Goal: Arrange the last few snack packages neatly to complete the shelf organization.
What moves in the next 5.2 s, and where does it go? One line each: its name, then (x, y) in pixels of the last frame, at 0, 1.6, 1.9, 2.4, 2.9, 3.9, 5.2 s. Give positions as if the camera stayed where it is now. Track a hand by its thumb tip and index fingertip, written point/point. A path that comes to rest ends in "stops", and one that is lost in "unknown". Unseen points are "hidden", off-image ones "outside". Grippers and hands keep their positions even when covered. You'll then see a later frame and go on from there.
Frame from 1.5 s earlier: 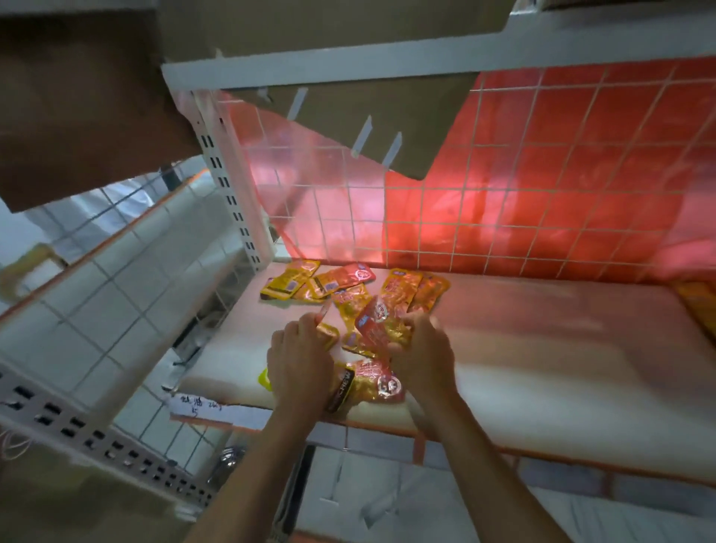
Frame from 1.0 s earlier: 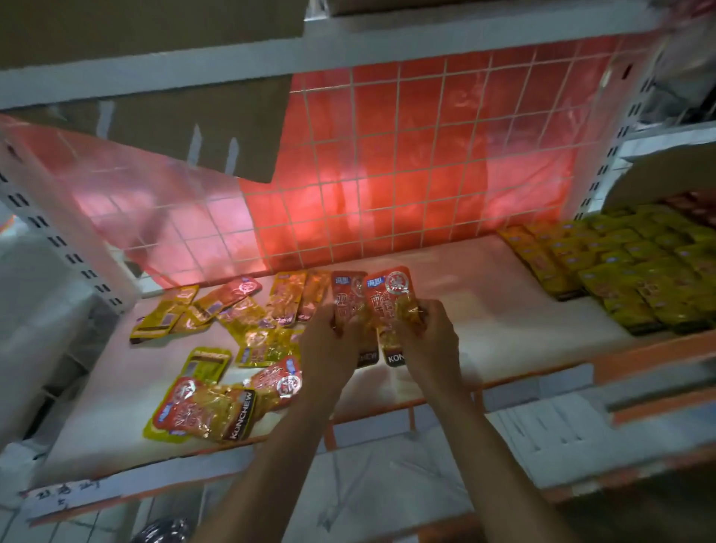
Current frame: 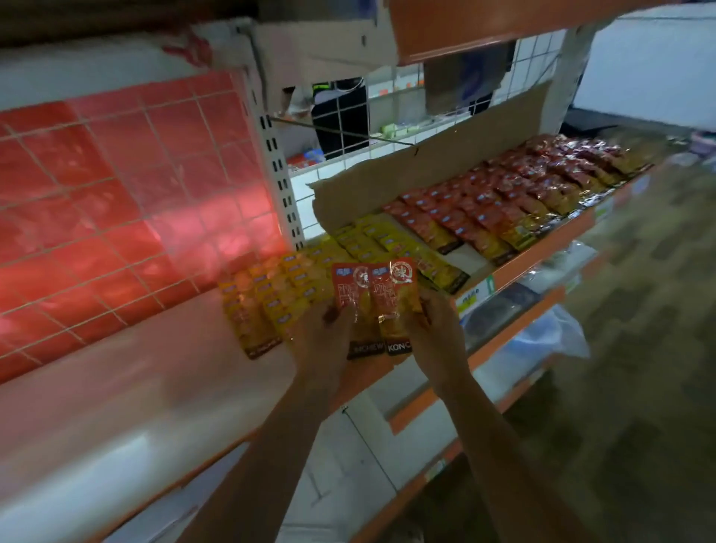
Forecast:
red snack packet: (355, 305) (448, 222) (454, 229) (463, 249) (463, 249) hidden hidden
red snack packet: (395, 305) (468, 221) (472, 231) (478, 225) (478, 226) hidden hidden
left hand: (356, 299)/(356, 304) (457, 214)/(441, 211) (463, 235)/(447, 220) (452, 251)/(442, 249) (449, 261)/(444, 259) (257, 397)/(234, 380) outside
right hand: (403, 304)/(400, 304) (478, 215)/(476, 201) (479, 222)/(468, 214) (472, 247)/(458, 223) (473, 253)/(456, 232) (281, 393)/(264, 372) outside

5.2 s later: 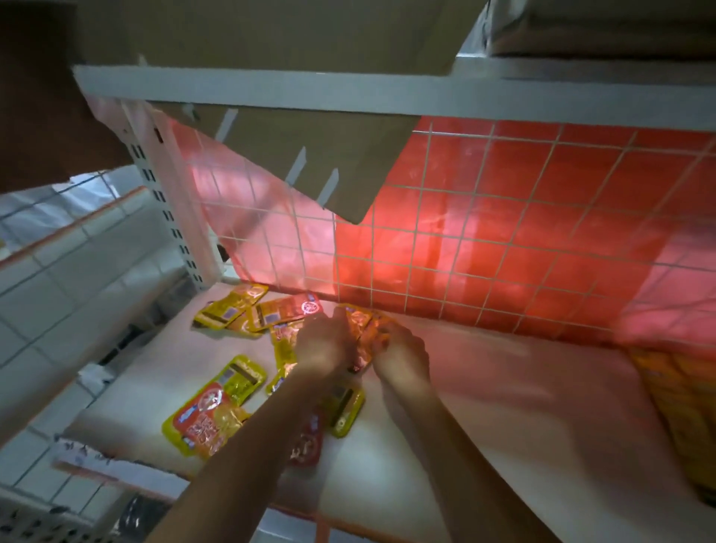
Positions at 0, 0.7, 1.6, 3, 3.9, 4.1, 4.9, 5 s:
yellow snack packet: (355, 325) (557, 388) outside hidden hidden hidden hidden hidden
yellow snack packet: (373, 338) (592, 406) outside outside hidden hidden hidden hidden
yellow snack packet: (286, 339) (286, 339) (286, 339) (286, 339) (286, 339) (301, 334) (412, 355) (422, 354)
yellow snack packet: (342, 408) (342, 408) (342, 408) (342, 408) (342, 408) (329, 405) (426, 467) (437, 469)
left hand: (348, 327)/(341, 315) (530, 377)/(520, 371) (692, 466)/(676, 453) (680, 478)/(658, 452) (313, 356)/(283, 349) (319, 342)/(278, 333) (425, 383)/(411, 361) (438, 385)/(430, 365)
right hand: (379, 332)/(376, 323) (585, 368)/(588, 367) outside (714, 486)/(697, 466) (336, 416)/(321, 385) (312, 434)/(317, 384) (420, 455)/(431, 401) (427, 461)/(438, 417)

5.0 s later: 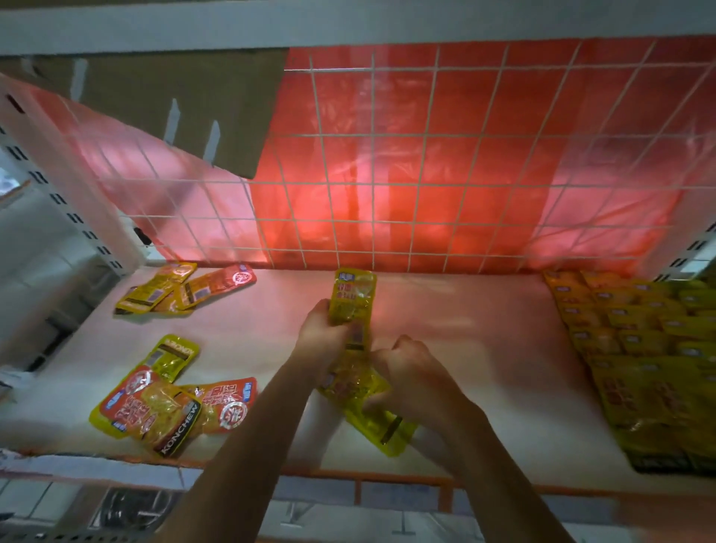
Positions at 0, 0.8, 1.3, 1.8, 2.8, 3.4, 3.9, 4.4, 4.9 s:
yellow snack packet: (351, 305) (481, 305) (532, 302) (544, 302) (532, 279) hidden hidden hidden hidden
yellow snack packet: (369, 405) (562, 329) (629, 307) (595, 299) (547, 321) hidden hidden hidden hidden
yellow snack packet: (156, 288) (156, 288) (156, 288) (156, 288) (156, 288) (156, 288) (156, 288) (176, 278) (224, 285)
red snack packet: (213, 286) (213, 286) (213, 286) (213, 286) (213, 286) (213, 286) (213, 286) (236, 279) (271, 301)
left hand: (364, 330)/(357, 313) (481, 287)/(483, 275) (529, 304)/(528, 287) (555, 286)/(554, 287) (536, 315)/(514, 292) (478, 290)/(460, 279) (254, 313)/(235, 294) (170, 290)/(151, 286) (205, 304)/(196, 300)
right hand: (360, 400)/(370, 360) (527, 302)/(555, 313) (627, 278)/(626, 281) (595, 282)/(598, 270) (592, 296)/(582, 288) (502, 294)/(496, 284) (282, 311)/(275, 296) (187, 298)/(192, 279) (231, 326)/(272, 295)

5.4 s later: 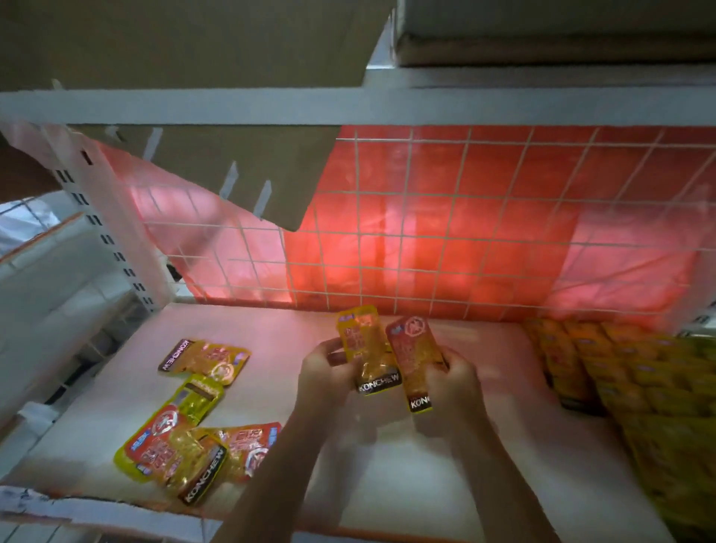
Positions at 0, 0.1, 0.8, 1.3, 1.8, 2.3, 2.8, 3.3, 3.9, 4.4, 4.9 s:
yellow snack packet: (368, 349) (404, 351) (561, 387) (579, 406) stops
red snack packet: (416, 360) (451, 361) (641, 371) (664, 389) outside outside outside outside outside outside hidden
left hand: (372, 357)/(361, 345) (407, 361)/(398, 346) (554, 394)/(553, 379) (571, 390)/(551, 385) outside outside outside outside outside outside outside
right hand: (422, 354)/(418, 362) (455, 356)/(450, 365) (649, 374)/(653, 361) (678, 393)/(672, 383) outside outside outside outside outside outside outside

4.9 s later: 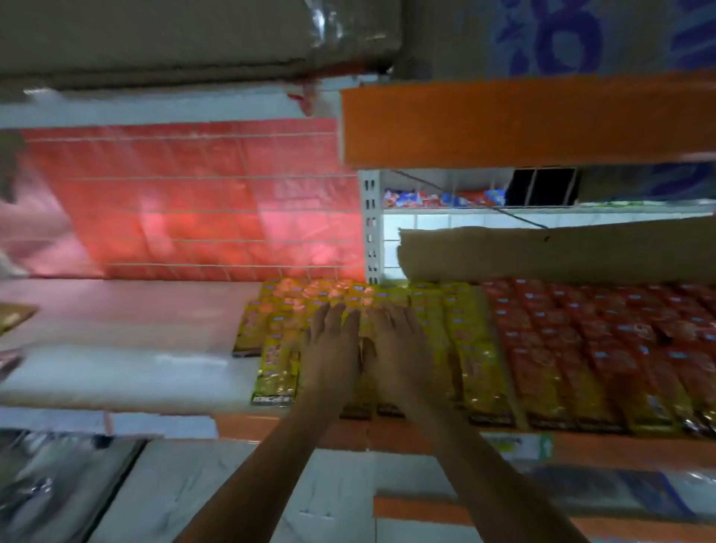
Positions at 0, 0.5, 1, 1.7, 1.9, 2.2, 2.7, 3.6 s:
red snack packet: hidden outside outside (44, 313) (77, 305) (134, 303) (452, 432) outside
red snack packet: outside outside outside (136, 320) (186, 309) (276, 308) (553, 468) outside
left hand: (356, 344)/(354, 321) (99, 371)/(84, 340) outside (106, 338)/(99, 326) (142, 328)/(141, 323) (196, 327)/(202, 311) (461, 415)/(464, 412) outside
right hand: (366, 342)/(369, 327) (102, 348)/(107, 324) outside (101, 322)/(133, 320) (156, 325)/(176, 305) (253, 325)/(263, 323) (576, 431)/(565, 406) outside

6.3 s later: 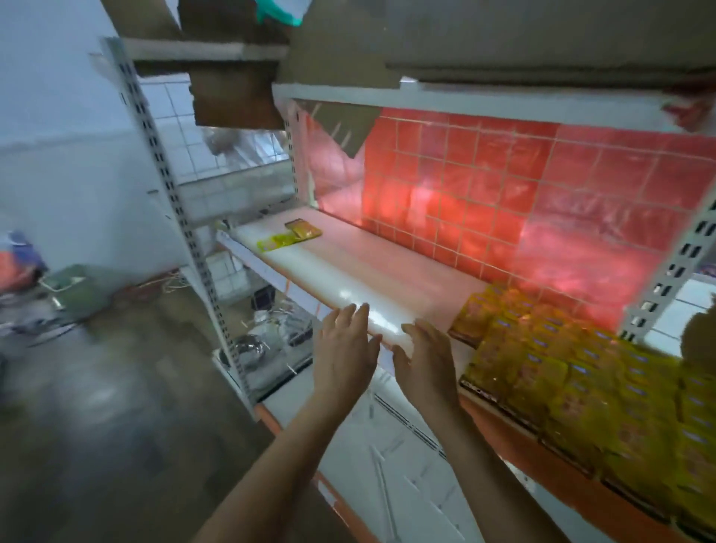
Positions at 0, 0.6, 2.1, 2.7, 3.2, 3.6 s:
yellow snack packet: (277, 241) (277, 241) (409, 266) (455, 291) (462, 318) (463, 304)
yellow snack packet: (303, 230) (303, 230) (450, 259) (508, 323) (494, 330) (479, 331)
left hand: (376, 341)/(362, 311) (293, 252)/(283, 235) (404, 260)/(409, 251) (445, 299)/(441, 298) (456, 322)/(443, 323) (466, 317)/(464, 323)
right hand: (396, 348)/(404, 328) (313, 250)/(320, 243) (460, 249)/(483, 265) (536, 302)/(544, 297) (520, 307)/(526, 298) (503, 304)/(514, 296)

